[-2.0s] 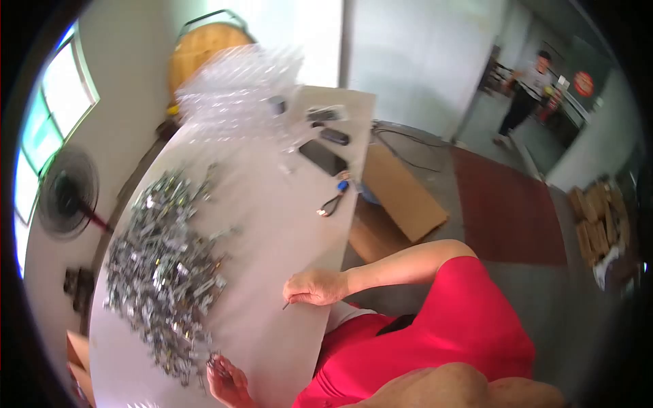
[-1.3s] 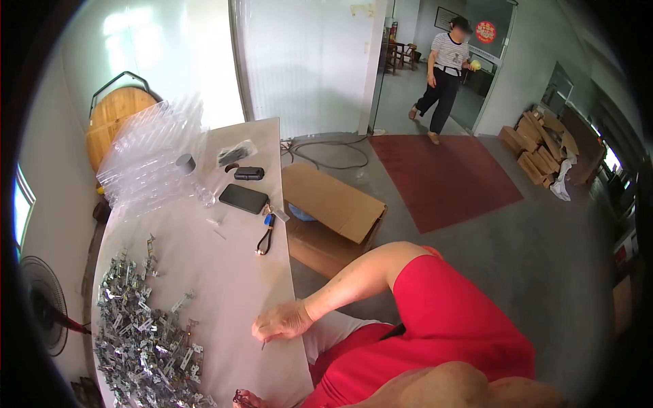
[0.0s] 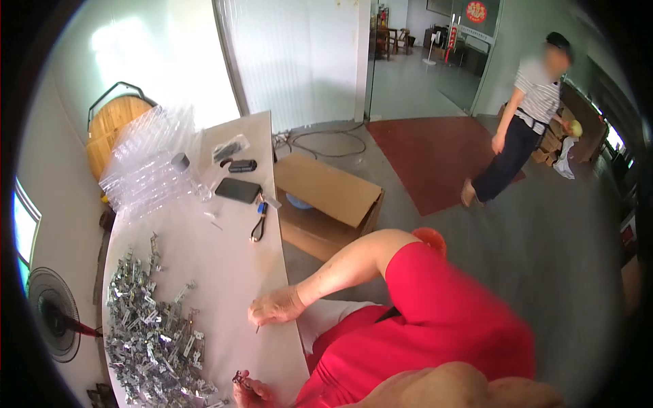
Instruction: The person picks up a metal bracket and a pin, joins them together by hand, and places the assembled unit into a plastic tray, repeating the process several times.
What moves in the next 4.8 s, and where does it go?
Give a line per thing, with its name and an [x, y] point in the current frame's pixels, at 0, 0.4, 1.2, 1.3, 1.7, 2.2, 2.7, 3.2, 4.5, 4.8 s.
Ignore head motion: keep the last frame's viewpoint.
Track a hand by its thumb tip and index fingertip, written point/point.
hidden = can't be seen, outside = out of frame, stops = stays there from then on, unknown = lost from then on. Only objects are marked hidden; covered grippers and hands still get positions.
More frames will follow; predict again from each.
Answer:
thin metal pin: [257, 328] [258, 332] outside outside outside stops
silver metal bracket: [243, 381] [249, 385] outside outside outside outside outside stops
left hand: [230, 381]/[248, 376] [238, 383]/[249, 373] outside outside outside outside outside stops
right hand: [262, 326]/[262, 323] [262, 328]/[259, 327] outside outside outside outside outside outside outside outside

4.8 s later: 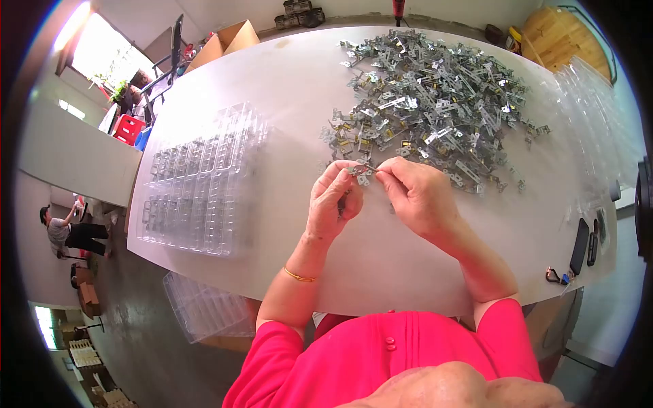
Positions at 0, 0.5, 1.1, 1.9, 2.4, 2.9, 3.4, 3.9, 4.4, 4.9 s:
thin metal pin: [372, 168] [382, 176] [385, 174] [391, 153] [376, 171] [355, 189] [359, 189] [365, 179] [363, 174] [372, 182]
silver metal bracket: [359, 173] [366, 177] [391, 201] [366, 168] [346, 184] [349, 180] [357, 185] [370, 185] [349, 177] [362, 186]
left hand: [344, 169]/[360, 169] [362, 178]/[370, 163] [387, 202]/[390, 175] [357, 177]/[366, 147] [342, 168]/[360, 171] [353, 175]/[361, 178] [356, 185]/[357, 174] [363, 185]/[364, 178] [351, 172]/[365, 179] [359, 185]/[361, 176]
right hand: [383, 176]/[385, 173] [386, 181]/[384, 176] [388, 180]/[389, 188] [400, 149]/[396, 153] [383, 169]/[382, 172] [367, 196]/[369, 192] [367, 199]/[368, 182] [371, 185]/[370, 178] [375, 180]/[376, 179] [379, 182]/[379, 180]

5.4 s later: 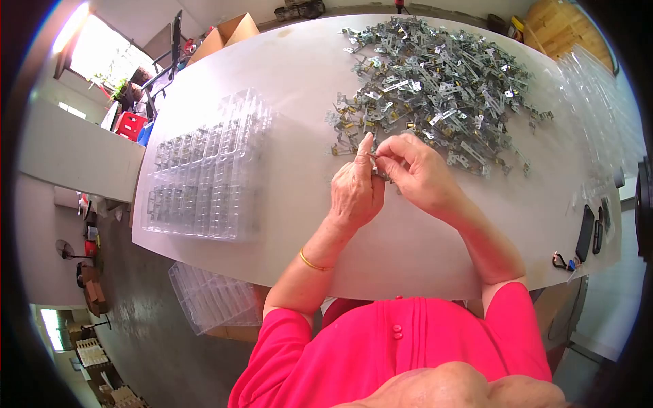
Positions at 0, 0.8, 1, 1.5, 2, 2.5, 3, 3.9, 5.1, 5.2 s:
thin metal pin: [372, 155] [392, 138] [398, 134] [384, 148] [383, 149] [385, 148] [388, 176] [391, 217] [390, 211] [390, 209]
silver metal bracket: [377, 168] [381, 164] [397, 163] [371, 145] [379, 151] [379, 154] [382, 154] [387, 171] [259, 188] [206, 195]
left hand: [371, 168]/[368, 134] [383, 174]/[383, 152] [385, 174]/[400, 169] [378, 160]/[382, 148] [382, 166]/[375, 154] [382, 167]/[370, 135] [380, 169]/[374, 140] [390, 182]/[387, 161] [253, 211]/[249, 204] [206, 205]/[202, 200]
right hand: [384, 159]/[383, 158] [403, 143]/[406, 143] [407, 139]/[409, 142] [397, 151]/[399, 152] [392, 156]/[397, 155] [393, 157]/[396, 157] [394, 160]/[396, 157] [401, 221]/[401, 217] [396, 215]/[400, 216] [396, 214]/[399, 215]

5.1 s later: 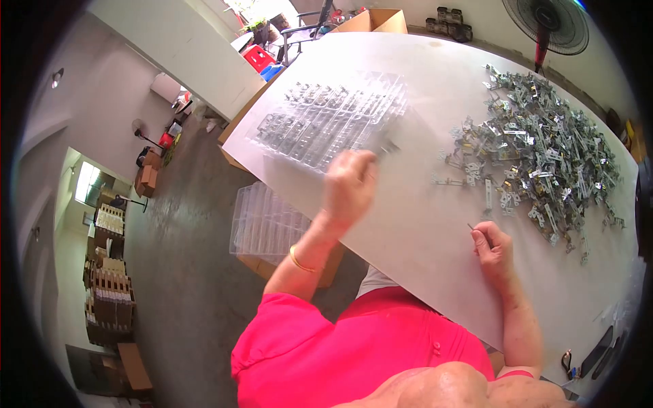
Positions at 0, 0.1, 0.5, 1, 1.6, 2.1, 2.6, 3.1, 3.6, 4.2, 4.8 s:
thin metal pin: [470, 227] [471, 226] [471, 225] [469, 226] [470, 226] [474, 222] [510, 207] stops
silver metal bracket: [386, 150] [337, 134] [313, 128] hidden hidden hidden hidden hidden hidden hidden hidden
silver metal bracket: [449, 183] [449, 183] [449, 183] [449, 183] [449, 183] [458, 191] [490, 203] [494, 197] [503, 204] [491, 198] [485, 202]
left hand: [371, 165]/[371, 158] [333, 141]/[331, 136] [311, 130]/[308, 130] [317, 129]/[311, 128] [449, 181]/[449, 171] [446, 193]/[442, 189] [487, 214]/[489, 197] [488, 207]/[500, 190] [486, 211]/[503, 200] [486, 209]/[493, 193] [485, 208]/[496, 192]
right hand: [474, 233]/[475, 236] [474, 232]/[476, 235] [474, 230]/[476, 234] [475, 231]/[476, 234] [475, 233]/[475, 236] [478, 231]/[477, 233] [511, 216]/[509, 217] [511, 216]/[511, 218] [505, 218]/[508, 212] stops

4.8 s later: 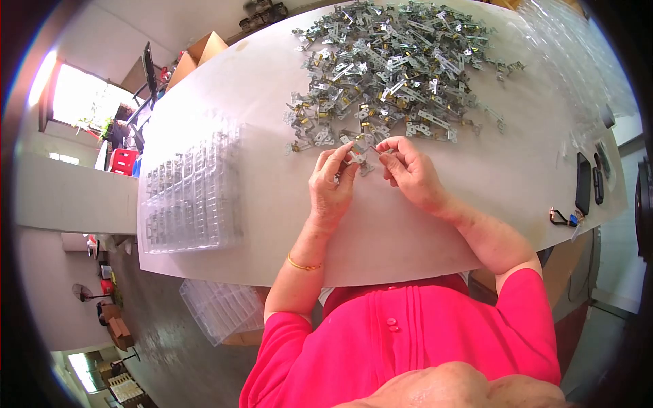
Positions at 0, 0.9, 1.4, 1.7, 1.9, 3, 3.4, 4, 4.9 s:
thin metal pin: [375, 150] [389, 142] [389, 136] [382, 144] [382, 144] [367, 167] [367, 168] [365, 174] [370, 161]
silver metal bracket: [349, 161] [366, 165] [369, 154] [359, 158] [347, 158] [358, 165] [358, 165] [363, 173] [358, 170]
left hand: [355, 165]/[353, 144] [368, 176]/[367, 155] [372, 187]/[361, 140] [350, 163]/[356, 141] [343, 160]/[355, 150] [356, 169]/[365, 163] [352, 171]/[359, 161] [363, 176]/[366, 163] [354, 170]/[365, 162]
right hand: [381, 157]/[379, 151] [392, 149]/[392, 147] [394, 144]/[391, 142] [390, 147]/[384, 149] [385, 153]/[382, 152] [376, 173]/[377, 171] [375, 174]/[378, 171] [373, 177]/[370, 165] [378, 167]/[379, 166]

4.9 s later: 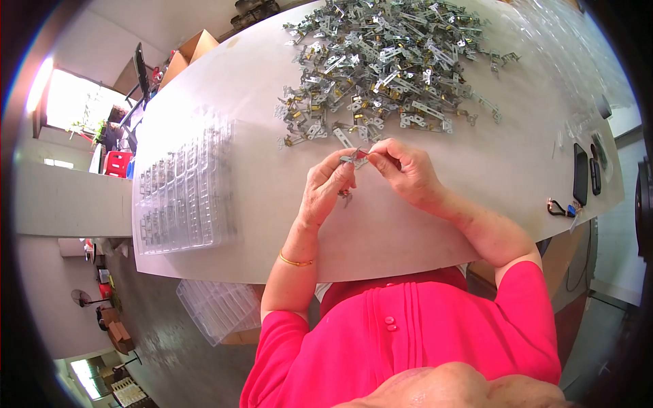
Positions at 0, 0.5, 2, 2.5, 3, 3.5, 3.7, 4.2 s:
thin metal pin: [364, 153] [361, 153] [367, 155] [377, 136] [364, 159] [366, 159] [371, 140] [377, 132]
silver metal bracket: [352, 163] [360, 162] [365, 177] [367, 157] [357, 153] [361, 148] [356, 152] [373, 158]
left hand: [348, 162]/[359, 154] [359, 170]/[362, 143] [370, 176]/[362, 144] [366, 175]/[371, 146] [365, 173]/[355, 137] [364, 172]/[357, 138] [356, 169]/[358, 140] [367, 177]/[366, 150]
right hand: [373, 158]/[373, 158] [373, 160]/[368, 153] [374, 157]/[372, 156] [385, 141]/[384, 135] [375, 162]/[370, 153] [375, 165]/[375, 162] [381, 150]/[380, 146] [384, 140]/[379, 140]

